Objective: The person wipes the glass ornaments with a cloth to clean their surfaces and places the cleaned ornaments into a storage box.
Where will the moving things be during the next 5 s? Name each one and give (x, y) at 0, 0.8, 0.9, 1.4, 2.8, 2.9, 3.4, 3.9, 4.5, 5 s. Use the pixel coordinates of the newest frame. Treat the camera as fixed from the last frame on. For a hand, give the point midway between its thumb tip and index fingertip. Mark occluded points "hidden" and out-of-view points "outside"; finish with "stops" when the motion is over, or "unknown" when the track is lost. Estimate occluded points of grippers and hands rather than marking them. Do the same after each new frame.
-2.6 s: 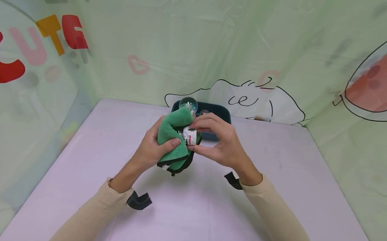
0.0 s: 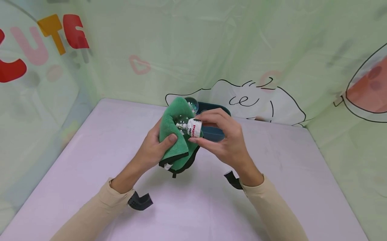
small snow globe with white lettered base: (189, 126) (189, 123) (188, 124) (185, 133) (188, 131) (189, 131) (187, 131) (184, 138) (183, 136) (185, 133)
right hand: (203, 130) (203, 127) (202, 128) (198, 137) (203, 133) (204, 132) (202, 132) (194, 142) (195, 139) (198, 135)

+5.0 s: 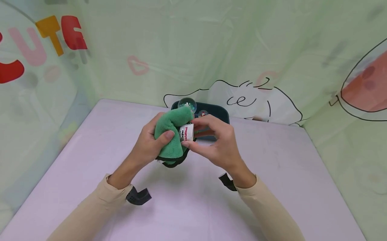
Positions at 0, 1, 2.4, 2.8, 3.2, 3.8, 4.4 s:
small snow globe with white lettered base: (183, 132) (186, 132) (190, 132) (190, 131) (191, 131) (194, 131) (195, 127)
right hand: (196, 134) (200, 134) (199, 133) (200, 133) (201, 133) (206, 132) (210, 128)

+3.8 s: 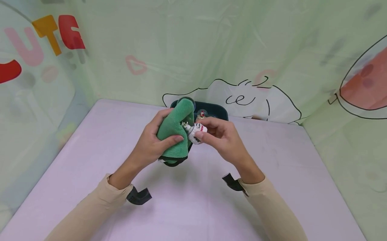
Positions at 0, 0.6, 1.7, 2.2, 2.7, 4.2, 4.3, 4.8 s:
green cloth with black trim: (174, 132) (172, 133) (159, 132) (151, 134) (145, 137) (148, 139) stops
small snow globe with white lettered base: (193, 131) (194, 126) (209, 111) (215, 107) (215, 112) (214, 119) stops
left hand: (190, 124) (186, 122) (157, 115) (149, 117) (143, 119) (145, 121) stops
right hand: (205, 132) (208, 127) (216, 112) (221, 107) (221, 110) (222, 118) stops

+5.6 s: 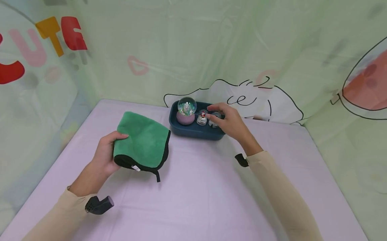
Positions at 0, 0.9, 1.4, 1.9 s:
green cloth with black trim: (142, 142) (129, 151) (123, 157) hidden
left hand: (140, 131) (123, 142) (122, 146) unknown
right hand: (216, 113) (207, 120) (213, 126) unknown

